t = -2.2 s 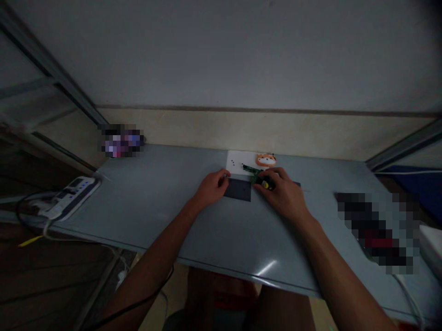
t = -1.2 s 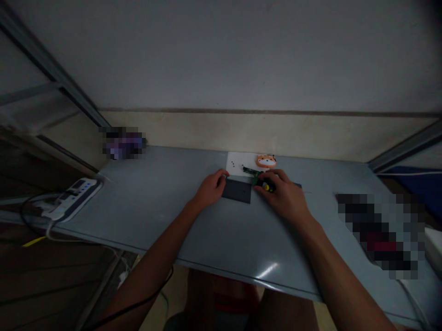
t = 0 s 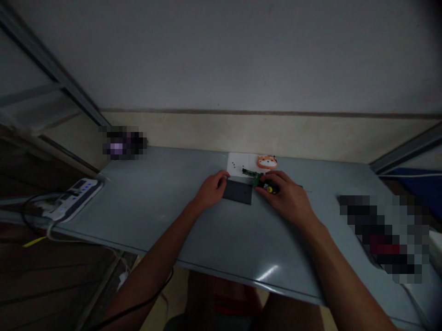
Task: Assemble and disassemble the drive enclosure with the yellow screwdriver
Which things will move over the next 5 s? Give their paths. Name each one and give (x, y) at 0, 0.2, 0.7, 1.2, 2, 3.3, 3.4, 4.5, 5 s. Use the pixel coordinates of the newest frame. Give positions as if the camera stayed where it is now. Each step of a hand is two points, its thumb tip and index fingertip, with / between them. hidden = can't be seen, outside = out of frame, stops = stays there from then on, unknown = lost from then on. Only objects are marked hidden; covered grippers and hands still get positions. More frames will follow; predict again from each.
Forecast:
black and yellow screwdriver: (271, 187) (272, 187) (272, 187) (270, 190) (259, 197) stops
green circuit board: (253, 175) (253, 175) (253, 175) (249, 181) (240, 186) stops
right hand: (259, 187)/(261, 180) (260, 187)/(261, 180) (259, 187)/(261, 179) (258, 192)/(257, 183) (249, 199)/(248, 188) stops

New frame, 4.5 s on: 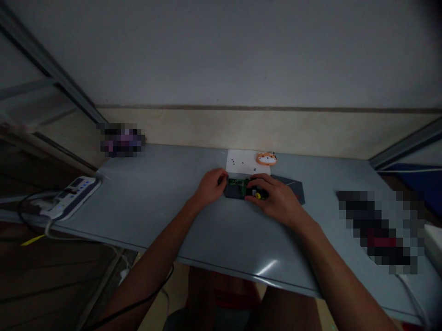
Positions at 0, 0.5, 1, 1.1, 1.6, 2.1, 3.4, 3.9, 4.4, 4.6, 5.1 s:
black and yellow screwdriver: (261, 193) (260, 193) (260, 193) (260, 193) (261, 193) (260, 193) (255, 193) (262, 188) (284, 186) (295, 187) (292, 183)
left hand: (225, 179)/(228, 179) (225, 179)/(228, 180) (224, 179)/(228, 180) (224, 179)/(228, 180) (225, 179)/(228, 180) (224, 180)/(228, 179) (225, 181)/(228, 181) (228, 181)/(233, 175) (240, 195)/(244, 180) (240, 195)/(244, 180) (246, 194)/(250, 178)
right hand: (249, 195)/(248, 185) (248, 195)/(247, 186) (248, 195)/(247, 186) (248, 195)/(247, 186) (248, 196)/(248, 186) (248, 196)/(247, 186) (247, 198)/(246, 186) (253, 189)/(250, 180) (272, 180)/(267, 176) (287, 178)/(284, 175) (310, 171)/(295, 172)

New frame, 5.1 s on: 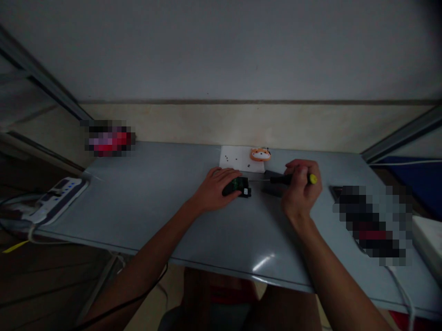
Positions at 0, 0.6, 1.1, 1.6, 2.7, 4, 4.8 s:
black and yellow screwdriver: (285, 179) (282, 180) (280, 175) (278, 174) (280, 174) (286, 171) (272, 167)
right hand: (303, 166)/(288, 167) (299, 167)/(285, 170) (295, 163)/(285, 167) (290, 163)/(281, 167) (293, 162)/(283, 167) (301, 160)/(290, 166) (272, 160)/(269, 161)

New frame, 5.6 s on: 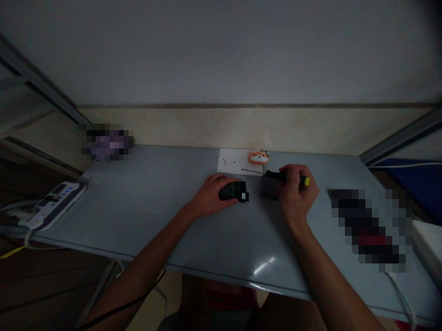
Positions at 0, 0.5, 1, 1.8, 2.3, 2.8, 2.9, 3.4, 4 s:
black and yellow screwdriver: (278, 177) (274, 179) (268, 182) (274, 174) (269, 175) stops
left hand: (236, 200)/(239, 181) (232, 188)/(233, 179) (230, 184)/(230, 183) (236, 186)/(236, 185) (233, 185)/(233, 184) (237, 192)/(237, 190) (237, 193)/(237, 187) (238, 197)/(239, 183) (241, 204)/(241, 182)
right hand: (291, 166)/(280, 172) (283, 167)/(274, 176) (275, 170)/(267, 179) (285, 167)/(281, 165) (280, 169)/(276, 163) (275, 173)/(273, 169) stops

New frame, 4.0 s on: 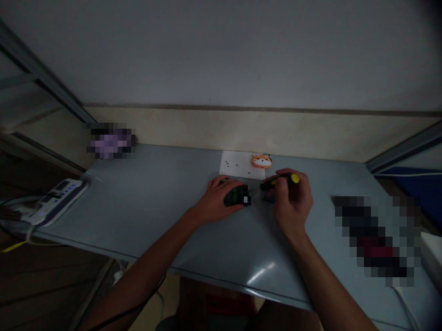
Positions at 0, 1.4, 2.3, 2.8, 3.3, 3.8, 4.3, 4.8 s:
right hand: (276, 178)/(277, 173) (281, 176)/(280, 172) (277, 177)/(276, 173) (274, 178)/(273, 174) (277, 177)/(276, 173) (272, 178)/(272, 173) (268, 179)/(269, 172) (268, 178)/(268, 173)

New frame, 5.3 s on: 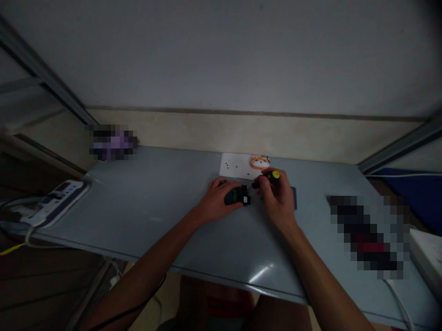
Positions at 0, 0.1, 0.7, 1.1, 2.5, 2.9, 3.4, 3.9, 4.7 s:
black and yellow screwdriver: (262, 180) (261, 179) (253, 172) (255, 174) stops
left hand: (241, 204)/(242, 187) (241, 205)/(242, 188) (241, 205)/(242, 188) (241, 204)/(243, 188) (131, 165)/(109, 153) stops
right hand: (260, 179)/(261, 173) (258, 179)/(259, 174) (247, 173)/(246, 168) (249, 172)/(251, 170) (251, 170)/(256, 170) stops

